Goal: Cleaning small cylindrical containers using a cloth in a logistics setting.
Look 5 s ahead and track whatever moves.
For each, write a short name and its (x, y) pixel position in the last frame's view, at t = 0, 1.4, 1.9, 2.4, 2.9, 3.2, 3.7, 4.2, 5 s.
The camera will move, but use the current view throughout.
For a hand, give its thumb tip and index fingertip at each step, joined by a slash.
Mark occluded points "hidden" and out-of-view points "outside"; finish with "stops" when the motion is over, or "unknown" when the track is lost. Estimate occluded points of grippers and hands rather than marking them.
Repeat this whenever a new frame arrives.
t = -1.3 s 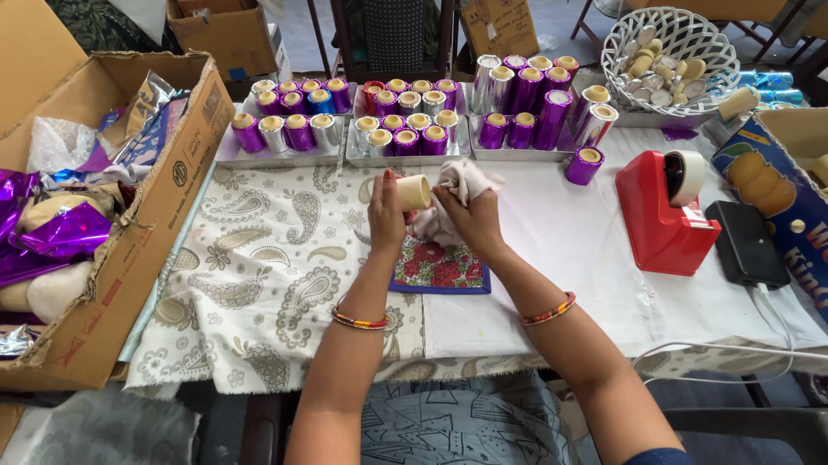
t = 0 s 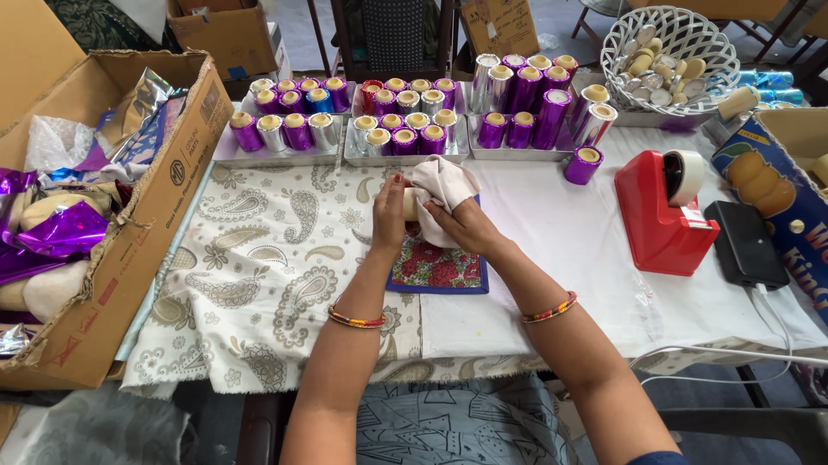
small cream cylindrical container: (411, 204) (412, 195) (413, 196) (419, 194) (419, 192) (428, 192) (430, 188) (433, 186) (420, 190)
pale pinkish-white cleaning cloth: (441, 194) (447, 200) (447, 203) (452, 205) (452, 205) (461, 203) (462, 203) (463, 203) (455, 206)
left hand: (397, 177)/(414, 186) (395, 176)/(404, 186) (398, 173)/(405, 181) (408, 175)/(405, 180) (413, 178)/(410, 183) (438, 195)/(425, 176) (442, 193)/(420, 176) (439, 192)/(423, 173) (427, 184)/(416, 180)
right hand: (427, 208)/(423, 185) (431, 213)/(432, 183) (426, 216)/(432, 187) (435, 207)/(438, 188) (434, 198)/(436, 185) (453, 182)/(454, 176) (455, 180)/(455, 174) (457, 179)/(458, 175) (444, 189)/(446, 177)

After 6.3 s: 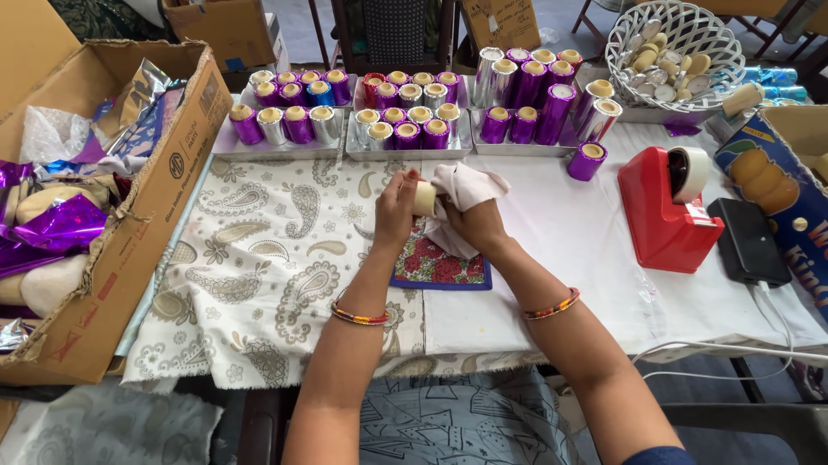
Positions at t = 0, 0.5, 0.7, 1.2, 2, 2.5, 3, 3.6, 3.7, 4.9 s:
small cream cylindrical container: (423, 199) (426, 195) (418, 182) (417, 186) (426, 194) (413, 195) (421, 188) (421, 173) (419, 174) (424, 179)
left hand: (412, 173)/(422, 186) (432, 180)/(413, 172) (430, 186)/(415, 167) (413, 172)/(403, 170) (417, 175)/(415, 178) (392, 166)/(412, 179) (426, 178)/(414, 158) (413, 172)/(414, 172) (405, 167)/(407, 168) (411, 172)/(409, 183)
right hand: (448, 194)/(444, 175) (444, 206)/(439, 179) (444, 209)/(439, 179) (439, 203)/(441, 175) (441, 194)/(435, 180) (427, 211)/(430, 184) (438, 183)/(444, 173) (425, 204)/(438, 164) (428, 203)/(439, 164) (420, 206)/(431, 171)

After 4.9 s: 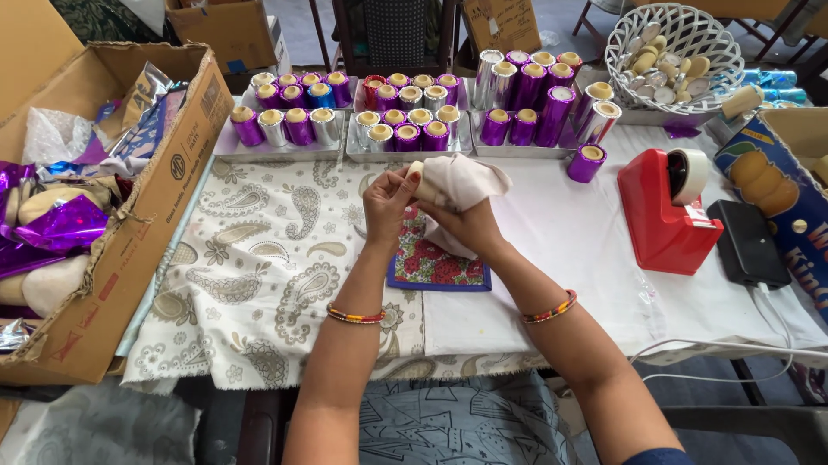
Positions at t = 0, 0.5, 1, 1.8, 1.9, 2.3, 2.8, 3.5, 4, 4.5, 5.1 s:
small cream cylindrical container: (426, 183) (419, 176) (439, 194) (437, 196) (437, 196) (436, 197) (431, 184) (431, 190) (431, 194) (430, 191) (429, 187)
pale pinkish-white cleaning cloth: (461, 191) (459, 191) (465, 188) (420, 201) (419, 203) (449, 212) (449, 214) (440, 221) (451, 217) (435, 221) (448, 220)
left hand: (412, 176)/(411, 187) (410, 175)/(410, 187) (435, 188)/(429, 199) (408, 185)/(408, 188) (409, 185)/(407, 189) (427, 186)/(424, 197) (422, 183)/(417, 199) (422, 183)/(415, 204) (433, 190)/(429, 206) (409, 177)/(409, 196) (416, 180)/(417, 193)
right hand: (421, 210)/(432, 175) (427, 211)/(434, 179) (455, 180)/(443, 179) (428, 228)/(414, 203) (428, 237)/(415, 204) (442, 186)/(446, 166) (441, 196)/(448, 174) (430, 208)/(433, 182) (444, 190)/(448, 176) (435, 223)/(425, 195) (438, 192)/(446, 174)

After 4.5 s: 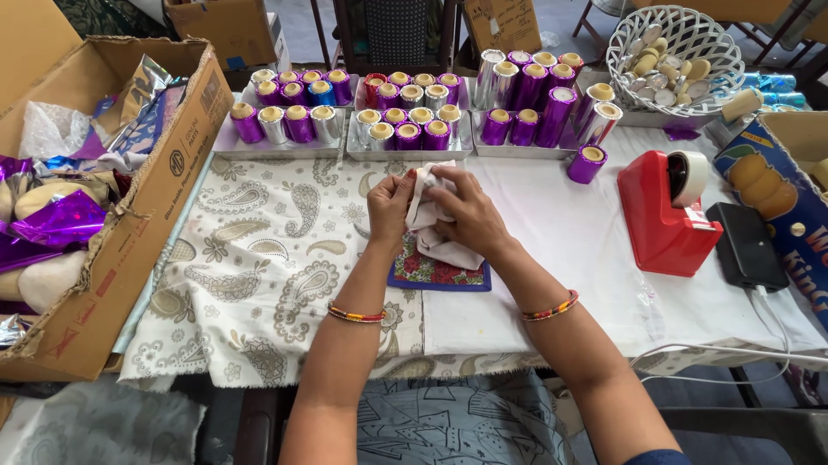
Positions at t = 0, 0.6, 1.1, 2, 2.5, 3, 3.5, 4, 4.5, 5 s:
small cream cylindrical container: (432, 188) (430, 184) (426, 175) (426, 175) (420, 171) stops
left hand: (410, 174)/(410, 193) (417, 177)/(419, 190) (419, 176)/(420, 190) (421, 176)/(421, 192) (409, 172)/(410, 187) (420, 178)/(424, 186) (409, 172)/(412, 187) (422, 179)/(426, 184) (423, 181)/(426, 181) (416, 172)/(413, 189)
right hand: (436, 221)/(427, 192) (440, 189)/(448, 172) (438, 204)/(443, 173) (432, 211)/(442, 175) (428, 216)/(424, 188) (438, 201)/(437, 172) (438, 210)/(435, 172) (429, 213)/(430, 170) (439, 204)/(437, 163) (445, 209)/(440, 169)

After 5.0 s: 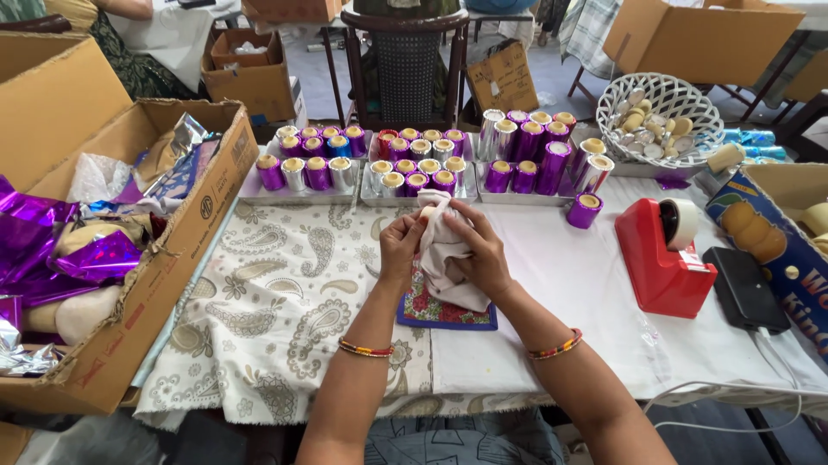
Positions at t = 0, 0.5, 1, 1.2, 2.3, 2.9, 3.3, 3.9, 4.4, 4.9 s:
small cream cylindrical container: (428, 216) (428, 217) (437, 229) (432, 241) (424, 227) (435, 221) (445, 234) (451, 235) (446, 240) (444, 239)
pale pinkish-white cleaning cloth: (444, 254) (451, 254) (453, 261) (453, 255) (449, 265) (452, 258) (454, 269) (459, 275) stops
left hand: (422, 218)/(419, 234) (428, 226)/(425, 209) (451, 241)/(432, 213) (447, 245)/(435, 212) (411, 207)/(428, 220) (440, 232)/(428, 205) (456, 240)/(447, 213) (470, 247)/(449, 216) (447, 229)/(439, 227) (450, 233)/(438, 223)
right hand: (448, 252)/(443, 216) (456, 240)/(448, 213) (456, 229)/(446, 207) (447, 244)/(437, 223) (436, 254)/(441, 229) (461, 217)/(459, 200) (466, 217)/(450, 227) (472, 210)/(452, 222) (462, 221)/(459, 226) (459, 225)/(453, 231)

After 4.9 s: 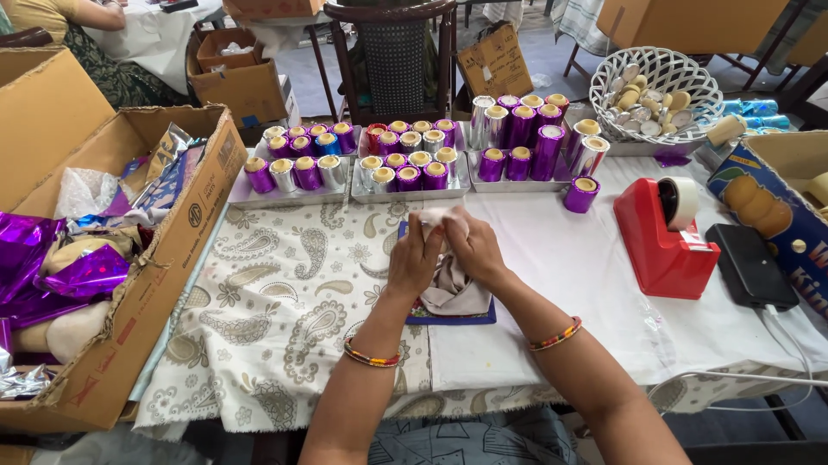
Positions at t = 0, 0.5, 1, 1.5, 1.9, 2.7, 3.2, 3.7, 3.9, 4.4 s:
small cream cylindrical container: (433, 232) (430, 236) (424, 239) (418, 241) (422, 243) (425, 231) (414, 230) (414, 234) (418, 224) (415, 218)
left hand: (439, 227)/(426, 217) (441, 229)/(427, 220) (422, 221)/(416, 218) (402, 215)/(422, 229) (406, 221)/(416, 224) (419, 225)/(410, 215) (393, 213)/(407, 219) (392, 212)/(413, 230) (414, 218)/(408, 211) (412, 216)/(402, 207)
right hand: (447, 218)/(444, 224) (453, 215)/(442, 225) (438, 225)/(439, 222) (440, 241)/(421, 218) (440, 242)/(428, 218) (438, 235)/(429, 237) (420, 251)/(424, 235) (420, 255)/(424, 235) (423, 245)/(430, 223) (434, 233)/(444, 224)

